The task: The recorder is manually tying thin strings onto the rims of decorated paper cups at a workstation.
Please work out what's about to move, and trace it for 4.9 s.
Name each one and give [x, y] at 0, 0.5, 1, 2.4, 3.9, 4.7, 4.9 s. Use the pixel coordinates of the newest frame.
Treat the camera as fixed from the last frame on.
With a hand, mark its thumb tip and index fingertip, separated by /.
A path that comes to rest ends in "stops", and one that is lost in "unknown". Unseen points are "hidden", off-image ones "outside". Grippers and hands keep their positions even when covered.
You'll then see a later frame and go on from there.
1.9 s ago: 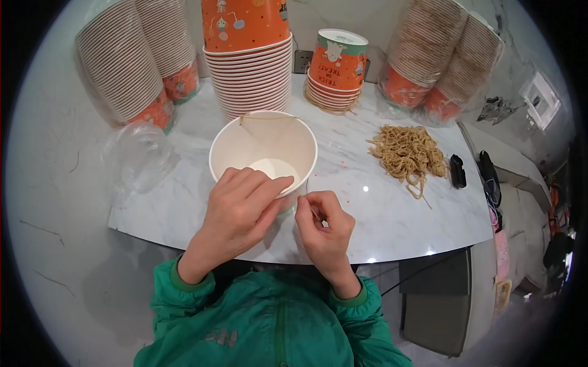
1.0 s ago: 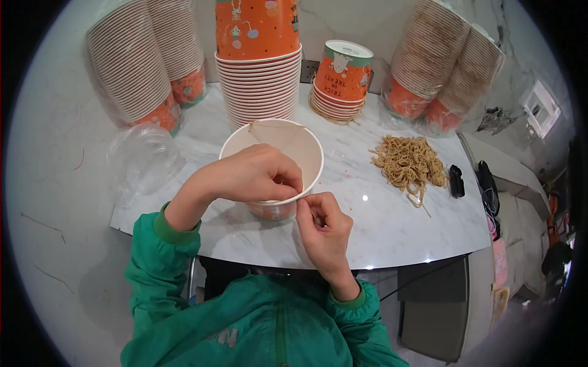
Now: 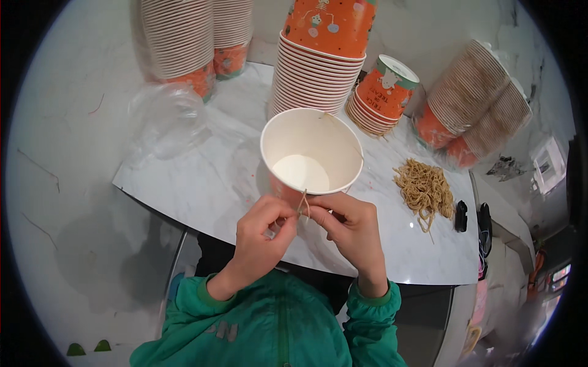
orange Halloween paper cup: [310, 156] [290, 155] [297, 155] [299, 157] [275, 151] [276, 152] [279, 152]
thin twine string: [361, 161] [335, 168] [333, 170] [326, 172] [284, 162] [281, 171] [286, 170]
left hand: [291, 220]/[291, 217] [301, 219]/[303, 212] [297, 207]/[299, 205] [296, 224]/[292, 219] [264, 210]/[266, 201] [265, 218]/[261, 214] [269, 216]/[266, 213]
right hand: [310, 213]/[309, 205] [307, 215]/[305, 204] [305, 218]/[305, 211] [306, 222]/[310, 220] [283, 207]/[282, 200] [288, 223]/[281, 212] [284, 222]/[281, 210]

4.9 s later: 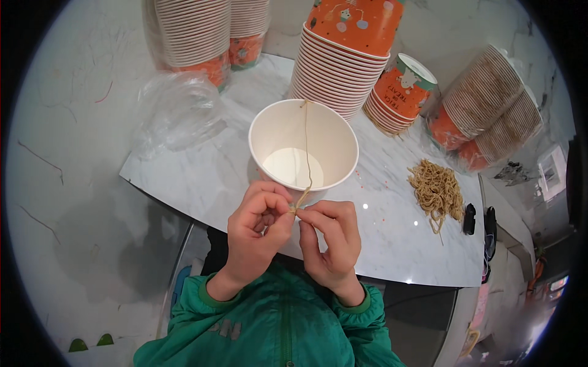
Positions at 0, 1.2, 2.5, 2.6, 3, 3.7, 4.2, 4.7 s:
thin twine string: [309, 168] [307, 173] [313, 177] [315, 178] [322, 179] [330, 179] stops
left hand: [289, 214]/[287, 212] [293, 217]/[292, 212] [296, 212]/[298, 207] [299, 212]/[304, 207] [303, 219]/[305, 215] [319, 218]/[323, 217] [319, 217]/[322, 220] [316, 217]/[317, 223]
right hand: [304, 221]/[304, 210] [302, 215]/[309, 209] [319, 224]/[317, 218] [318, 228]/[319, 219] [323, 226]/[323, 221] [334, 219]/[327, 215] [335, 223]/[332, 216] [334, 222]/[336, 217]

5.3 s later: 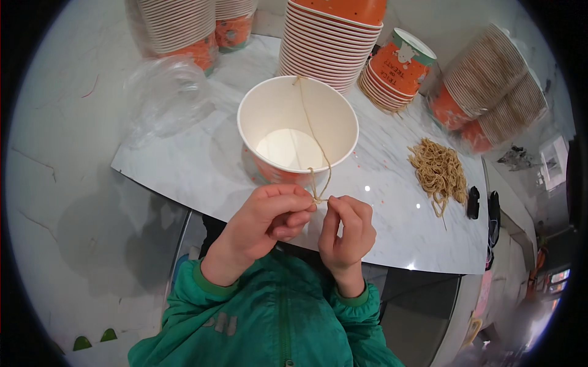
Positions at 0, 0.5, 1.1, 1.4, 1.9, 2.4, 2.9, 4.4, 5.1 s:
thin twine string: [325, 157] [326, 158] [323, 158] [325, 158] [318, 154] [321, 153] [314, 148] [330, 158] [346, 158]
left hand: [303, 198]/[306, 209] [309, 199]/[310, 209] [305, 198]/[305, 208] [307, 202]/[304, 203] [302, 191]/[305, 190] [300, 192]/[305, 193] [288, 191]/[287, 186] [279, 175]/[277, 174] [280, 187]/[278, 183]
right hand: [334, 203]/[336, 197] [316, 209]/[321, 197] [314, 210]/[319, 198] [317, 208]/[318, 201] [310, 209]/[314, 200] [327, 190]/[303, 182] [307, 184]/[298, 190] [319, 186]/[303, 191] [337, 188]/[325, 185]

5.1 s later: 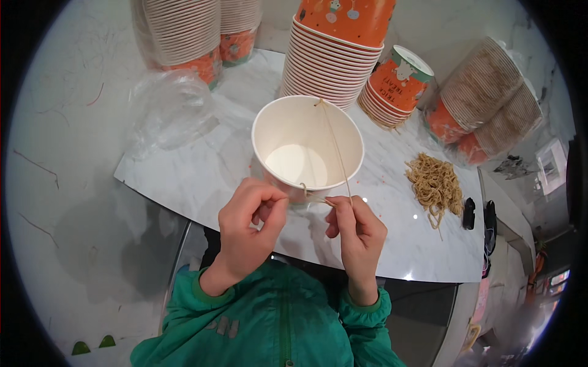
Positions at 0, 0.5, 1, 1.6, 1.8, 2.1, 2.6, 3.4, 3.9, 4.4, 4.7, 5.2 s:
orange Halloween paper cup: [307, 149] [307, 147] [304, 147] [341, 172] [335, 169] [340, 166] [384, 144] [408, 60] [405, 72] stops
orange Halloween paper cup: [345, 19] [345, 19] [345, 19] [345, 19] [345, 19] [345, 19] [345, 19] [345, 19] [345, 19] [345, 19] [345, 19] outside
thin twine string: [345, 176] [343, 170] [358, 164] [390, 174] [368, 205] [332, 215] hidden hidden hidden hidden hidden hidden
left hand: [283, 204]/[281, 201] [327, 207]/[333, 194] [310, 203]/[317, 196] [288, 193]/[295, 187] [285, 196]/[291, 188] [276, 204]/[282, 196] [254, 206]/[254, 199] [249, 206]/[250, 204] [248, 206]/[248, 205] [250, 205]/[250, 204] stops
right hand: [336, 205]/[325, 202] [339, 207]/[339, 201] [371, 186]/[364, 191] [436, 162]/[430, 162] [396, 202]/[387, 203] [377, 223]/[389, 210] [439, 166]/[437, 155] [423, 94]/[417, 93] [408, 104]/[402, 109] [362, 111]/[366, 105] [395, 35]/[397, 24] outside

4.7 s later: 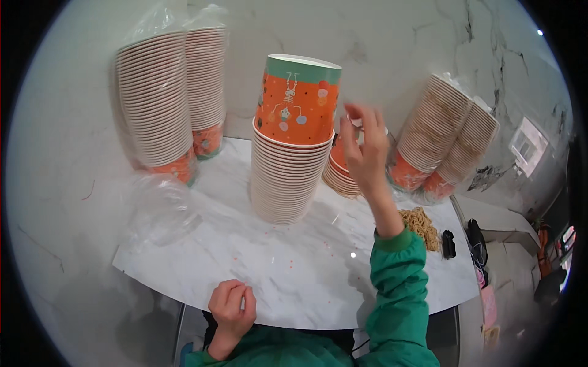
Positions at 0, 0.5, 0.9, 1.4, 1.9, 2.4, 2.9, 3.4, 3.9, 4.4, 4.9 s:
orange Halloween paper cup: [298, 100] [301, 93] [307, 75] [393, 20] [378, 169] [335, 214] [301, 247] [312, 263] [312, 259] [312, 258] [296, 257]
left hand: [245, 290]/[244, 290] [246, 288]/[245, 289] [246, 288]/[245, 289] [246, 286]/[244, 289] [270, 268]/[269, 265] [336, 285]/[339, 267] [281, 256]/[282, 252] [281, 247]/[291, 240] [282, 225]/[293, 218] [282, 224]/[292, 217] [257, 218]/[270, 210]
right hand: [343, 121]/[343, 110] [311, 54]/[308, 56] [323, 33]/[320, 35] [454, 37]/[447, 28] [402, 203]/[391, 189] [370, 227]/[354, 216] [342, 240]/[342, 228] [350, 253]/[349, 234] [358, 244]/[354, 231] [359, 237]/[356, 221] [345, 239]/[337, 229]

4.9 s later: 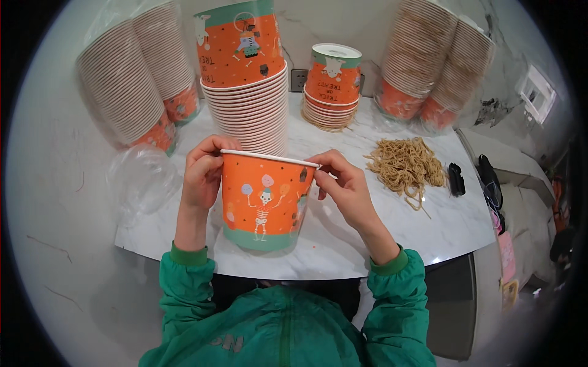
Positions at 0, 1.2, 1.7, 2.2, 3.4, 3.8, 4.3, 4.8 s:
orange Halloween paper cup: [266, 200] [276, 167] [279, 166] [284, 164] [299, 171] stops
thin twine string: hidden hidden hidden hidden [369, 205] [359, 229] [365, 234] [360, 238]
left hand: [217, 164]/[228, 153] [297, 200]/[294, 194] [297, 201]/[299, 195] [305, 201]/[303, 192] [320, 235]/[329, 224] [341, 263]/[354, 238] [294, 243]/[296, 241] [311, 251]/[311, 248]
right hand: [318, 175]/[306, 163] [327, 184]/[330, 166] [312, 193]/[320, 183] [317, 195]/[323, 185] [359, 229]/[357, 224] [352, 254]/[348, 243] [391, 230]/[391, 223] [315, 257]/[316, 232]

